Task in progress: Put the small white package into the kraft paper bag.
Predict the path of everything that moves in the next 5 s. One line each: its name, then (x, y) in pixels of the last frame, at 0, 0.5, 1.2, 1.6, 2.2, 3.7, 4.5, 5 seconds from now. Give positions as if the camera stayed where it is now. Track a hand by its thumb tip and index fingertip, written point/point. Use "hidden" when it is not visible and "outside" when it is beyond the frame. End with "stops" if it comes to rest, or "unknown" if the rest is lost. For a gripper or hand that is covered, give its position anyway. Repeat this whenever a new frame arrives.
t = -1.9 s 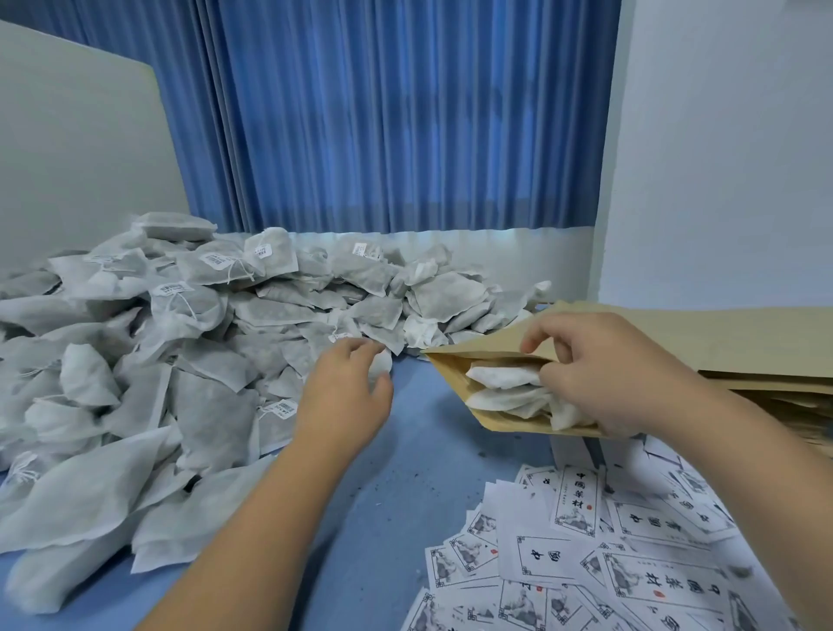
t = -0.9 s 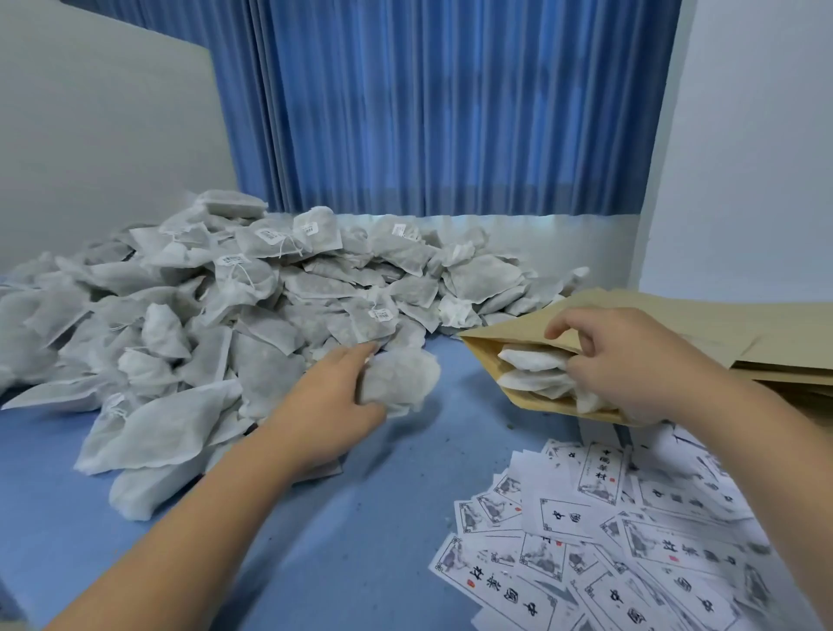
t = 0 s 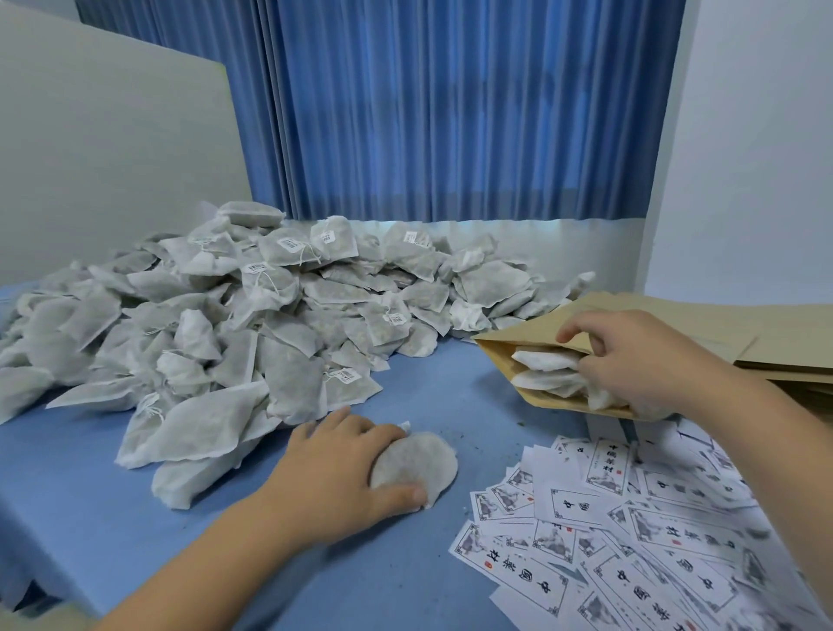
kraft paper bag: (570, 351) (578, 351) (588, 346) (633, 310) (593, 350) (585, 330) (572, 351) (580, 351)
small white sachet: (413, 467) (444, 407) (550, 368) (546, 385) (524, 380) hidden hidden hidden
white sachet with barcode tag: (346, 386) (346, 386) (346, 386) (346, 386) (346, 386) (346, 386) (411, 404) (457, 417)
left hand: (427, 483)/(412, 422) (448, 420)/(439, 383) (546, 381)/(552, 340) (544, 385)/(527, 372) (518, 364)/(518, 365) (532, 361)/(533, 364) (378, 389)/(362, 380) (462, 396)/(461, 385)
right hand: (583, 360)/(554, 345) (584, 358)/(553, 344) (585, 347)/(555, 337) (567, 349)/(525, 336) (560, 369)/(525, 345) (546, 331)/(514, 309) (575, 346)/(544, 330) (585, 337)/(553, 324)

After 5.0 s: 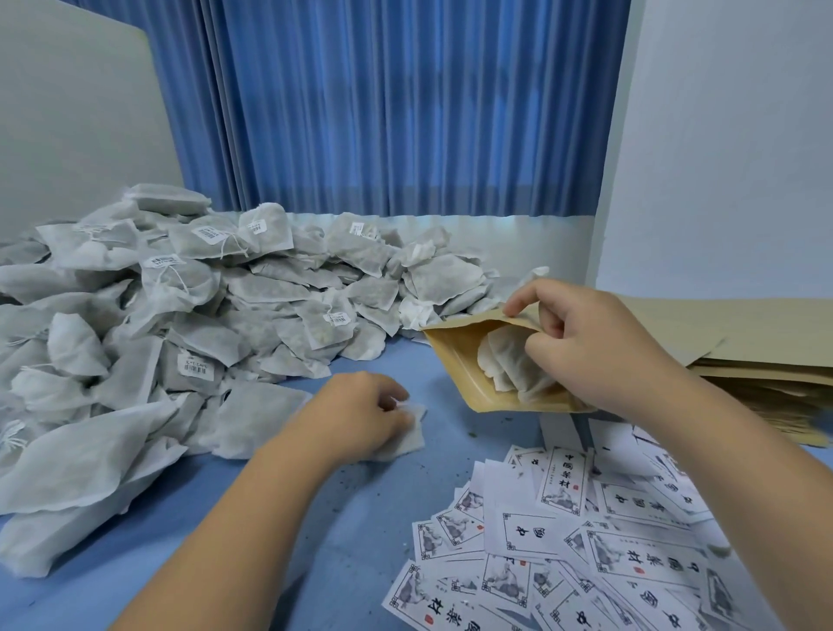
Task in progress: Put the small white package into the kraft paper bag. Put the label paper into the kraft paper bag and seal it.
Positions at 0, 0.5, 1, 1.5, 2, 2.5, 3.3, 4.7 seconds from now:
kraft paper bag: (534, 354) (539, 355) (535, 341) (506, 356) (498, 356) (541, 349) (545, 352) (529, 371)
white sachet with barcode tag: (398, 433) (400, 432) (519, 378) (516, 389) hidden hidden hidden hidden
printed label paper: hidden hidden hidden hidden hidden hidden (507, 365) (512, 418)
left hand: (407, 406)/(406, 392) (376, 440)/(383, 415) (486, 392)/(495, 348) (491, 382)/(507, 371) (525, 380)/(521, 407) (603, 469)/(559, 466) (467, 375)/(467, 376) (496, 395)/(496, 307)
right hand: (539, 339)/(504, 324) (543, 341)/(506, 324) (530, 333)/(501, 311) (514, 334)/(475, 314) (518, 327)/(477, 302) (558, 324)/(530, 302) (562, 328)/(527, 307) (556, 333)/(521, 329)

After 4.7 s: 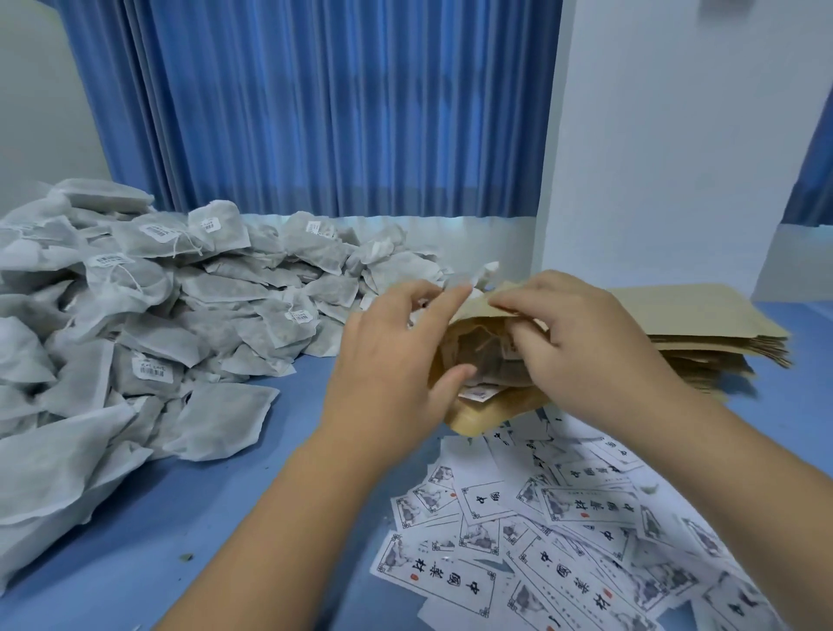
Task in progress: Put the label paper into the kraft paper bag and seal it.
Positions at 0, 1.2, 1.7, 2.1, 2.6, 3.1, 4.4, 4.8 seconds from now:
kraft paper bag: (492, 349) (537, 450) (551, 446) (544, 448) (534, 450) (538, 464) (538, 463) (557, 463)
left hand: (463, 372)/(460, 293) (529, 592)/(543, 513) (455, 512)/(449, 509) (416, 498)/(422, 498) (413, 501)/(413, 505) (439, 521)/(435, 537) (477, 524)/(474, 532) (491, 520)/(486, 523)
right hand: (514, 314)/(483, 312) (586, 596)/(595, 599) (666, 506)/(654, 530) (656, 556)/(641, 505) (672, 517)/(670, 516) (639, 536)/(635, 540) (655, 478)/(608, 482) (637, 474)/(652, 425)

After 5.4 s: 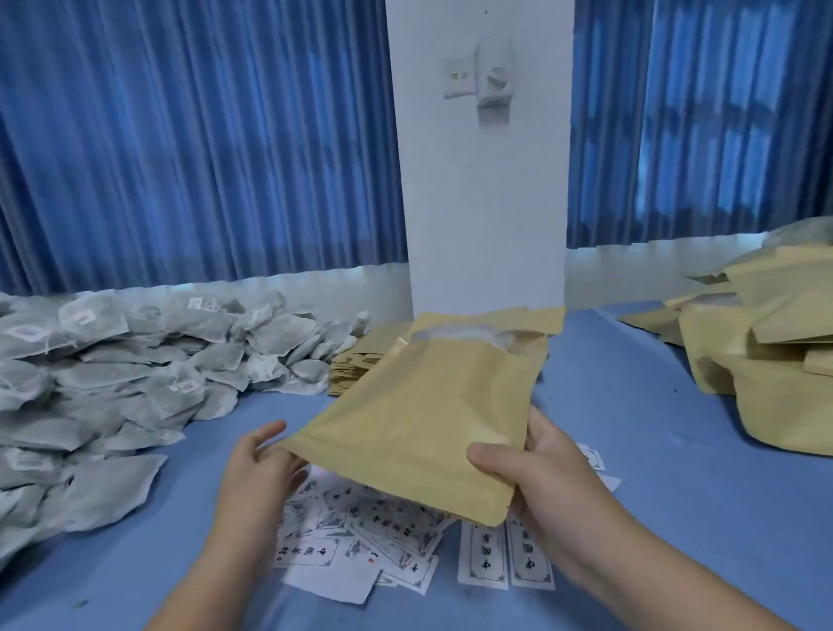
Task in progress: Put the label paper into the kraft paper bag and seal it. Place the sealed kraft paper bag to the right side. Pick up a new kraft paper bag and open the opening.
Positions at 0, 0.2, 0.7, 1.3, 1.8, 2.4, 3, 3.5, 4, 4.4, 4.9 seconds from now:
kraft paper bag: (436, 410) (496, 377) (759, 344) outside outside hidden hidden hidden hidden hidden hidden
kraft paper bag: (377, 342) (377, 342) (377, 342) (377, 342) (377, 342) (377, 342) (463, 339) (464, 340) (423, 363) (437, 375) (446, 371)
left hand: (296, 440)/(291, 424) (370, 383)/(401, 396) (648, 344)/(651, 355) outside (811, 342)/(817, 342) (374, 374)/(382, 377) (325, 416)/(337, 415) (340, 393)/(349, 390) (352, 375)/(375, 376) (326, 387)/(342, 380) (336, 379)/(353, 384)
right hand: (465, 452)/(466, 408) (539, 409)/(531, 374) (829, 405)/(799, 351) outside (832, 360)/(823, 365) (473, 376)/(466, 368) (510, 357)/(484, 347) (406, 345)/(406, 341) (335, 404)/(333, 394) (344, 432)/(338, 394) (336, 391)/(343, 393)

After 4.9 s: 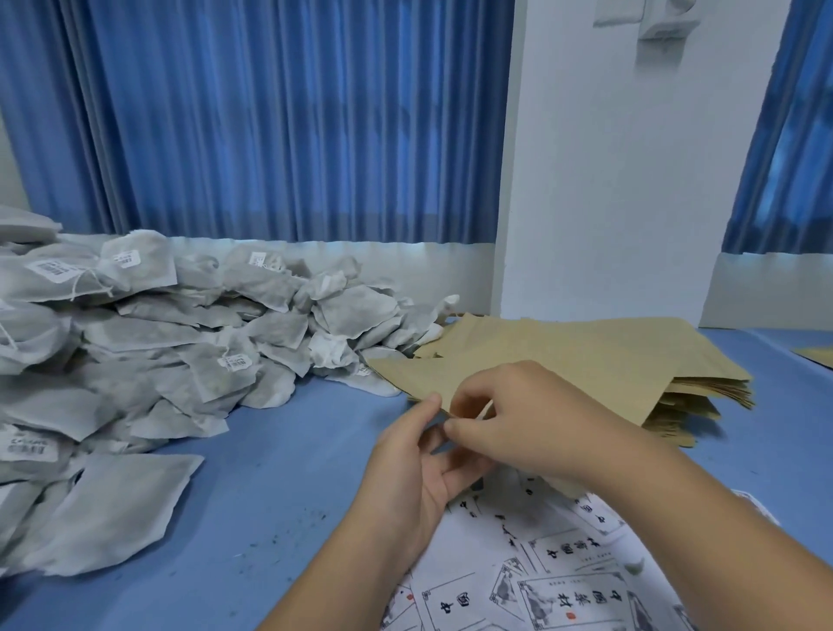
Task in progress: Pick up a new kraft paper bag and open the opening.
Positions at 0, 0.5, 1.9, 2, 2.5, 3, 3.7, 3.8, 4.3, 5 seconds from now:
kraft paper bag: (540, 384) (535, 381) (535, 390) (535, 391) (531, 389) (517, 385) (508, 380) (507, 379) (492, 382) (488, 393)
left hand: (447, 400)/(468, 411) (454, 404)/(478, 403) (472, 409)/(494, 409) (464, 400)/(490, 414) (464, 434)/(479, 430) (458, 439)/(476, 445) (458, 430)/(475, 423) (456, 437)/(476, 430) (439, 439)/(466, 433) (415, 448)/(423, 441)
right hand: (448, 421)/(455, 423) (456, 419)/(465, 427) (479, 418)/(484, 426) (473, 423)/(478, 432) (463, 420)/(484, 426) (442, 454)/(475, 435) (462, 418)/(477, 427) (467, 411)/(480, 422) (443, 412)/(440, 414) (503, 360)/(464, 330)

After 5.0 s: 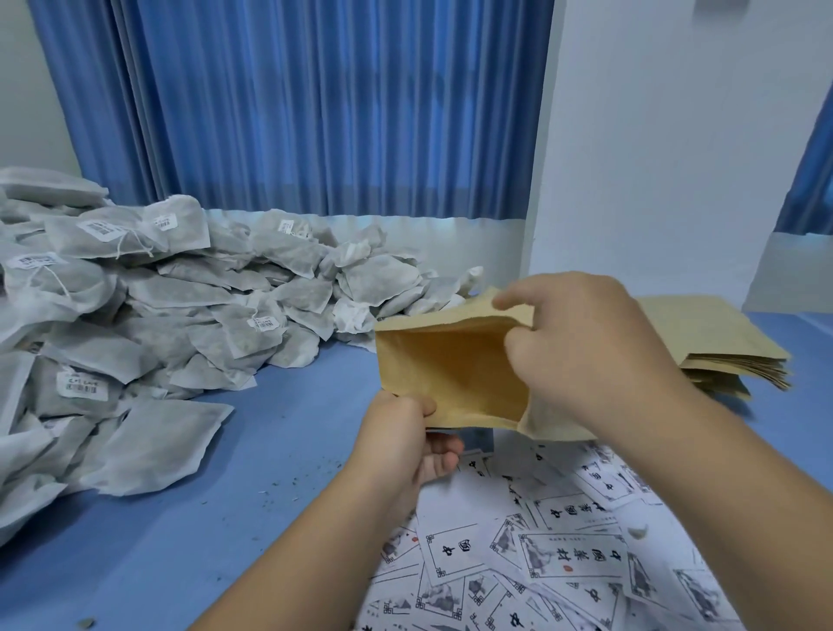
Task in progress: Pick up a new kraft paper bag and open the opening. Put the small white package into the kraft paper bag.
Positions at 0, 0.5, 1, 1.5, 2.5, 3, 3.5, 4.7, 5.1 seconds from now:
flat white sachet: (158, 444) (158, 444) (208, 394) (252, 381) (398, 338) (483, 410) (473, 384) (461, 408) (457, 408)
kraft paper bag: (508, 364) (536, 380) (552, 372) (546, 353) (567, 352) (564, 358) (547, 365) (530, 366) (523, 369)
white sachet with barcode tag: hidden hidden hidden hidden (256, 351) (256, 351) (256, 351) (254, 351) (279, 342)
left hand: (429, 409)/(437, 402) (406, 364)/(416, 374) (241, 428)/(211, 412) (295, 361)/(282, 342) (395, 368)/(406, 313) (455, 435)/(484, 386) (464, 388)/(454, 351) (204, 378)/(238, 335) (253, 367)/(256, 350)
right hand: (518, 324)/(480, 292) (489, 347)/(431, 328) (481, 354)/(438, 324) (501, 353)/(456, 326) (505, 347)/(461, 320) (504, 344)/(469, 323) (477, 357)/(432, 335) (485, 367)/(448, 347) (480, 371)/(444, 354)

